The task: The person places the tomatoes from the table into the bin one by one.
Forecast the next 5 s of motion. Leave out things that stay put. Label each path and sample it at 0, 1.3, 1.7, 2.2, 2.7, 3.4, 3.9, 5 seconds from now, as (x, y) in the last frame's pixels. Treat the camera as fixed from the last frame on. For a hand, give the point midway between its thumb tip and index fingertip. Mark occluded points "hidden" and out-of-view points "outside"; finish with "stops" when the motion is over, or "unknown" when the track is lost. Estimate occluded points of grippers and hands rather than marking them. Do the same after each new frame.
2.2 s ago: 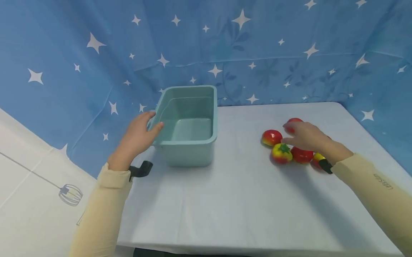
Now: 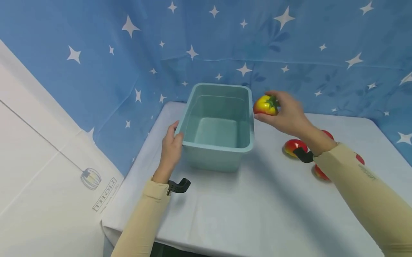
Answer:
red and yellow tomato: (266, 106) (204, 110) (199, 127) (193, 136) (201, 143) stops
right hand: (264, 104) (202, 109) (197, 127) (193, 135) (196, 126) (250, 105) (286, 122) (300, 153)

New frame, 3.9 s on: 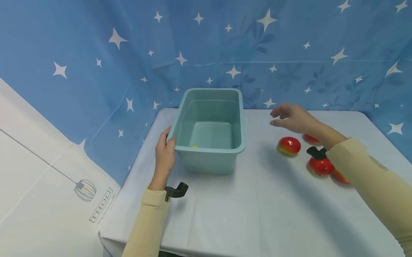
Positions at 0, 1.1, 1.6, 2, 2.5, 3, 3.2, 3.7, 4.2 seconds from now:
red and yellow tomato: (289, 146) hidden (290, 142) (286, 138) (285, 128) (286, 122) (284, 115) (266, 102) (242, 94)
right hand: (274, 120) (292, 150) (293, 144) (287, 137) (286, 126) (289, 118) (287, 111) (269, 98) (246, 90)

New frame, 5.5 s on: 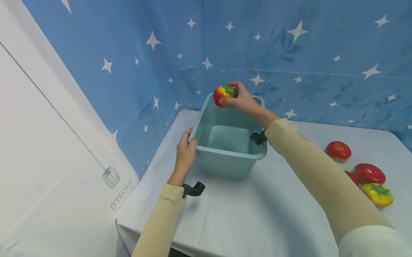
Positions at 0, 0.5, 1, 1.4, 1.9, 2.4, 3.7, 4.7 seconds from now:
red and yellow tomato: (224, 96) (218, 111) (214, 123) (210, 130) (248, 128) stops
right hand: (228, 92) (220, 108) (214, 124) (211, 130) (214, 127) (226, 106) (326, 107) (350, 135)

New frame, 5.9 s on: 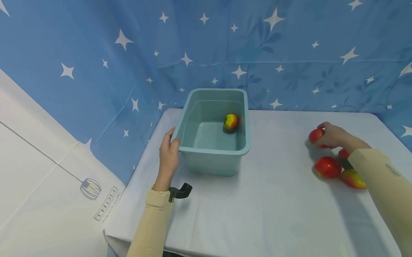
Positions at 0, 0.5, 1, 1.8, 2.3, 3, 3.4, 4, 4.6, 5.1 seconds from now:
red and yellow tomato: hidden (305, 123) (291, 114) (265, 107) (247, 108) (229, 117) (222, 125) (211, 144) stops

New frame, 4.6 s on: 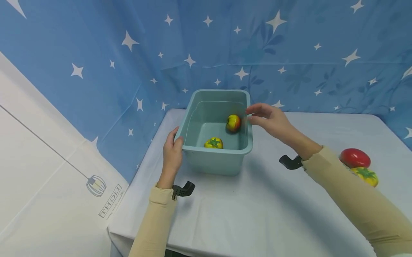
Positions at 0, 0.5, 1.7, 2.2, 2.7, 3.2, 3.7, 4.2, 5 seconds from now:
red tomato: (330, 167) (330, 167) (330, 167) (330, 167) (335, 166) (330, 165) (322, 150) (297, 135) (264, 113)
right hand: (252, 115) (275, 121) (325, 141) (341, 152) (329, 168) (327, 167) (319, 149) (296, 134) (265, 111)

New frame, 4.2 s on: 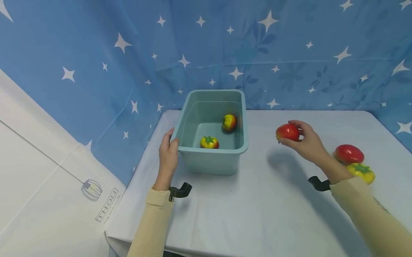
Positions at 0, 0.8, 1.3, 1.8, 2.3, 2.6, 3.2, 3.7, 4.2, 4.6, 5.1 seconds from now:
red tomato: (288, 133) (256, 113) (241, 110) (228, 112) (220, 115) (217, 122) (218, 125) (222, 134) stops
right hand: (290, 132) (258, 111) (244, 106) (230, 110) (222, 114) (219, 122) (219, 126) (226, 121) (251, 115) (265, 120) (288, 125)

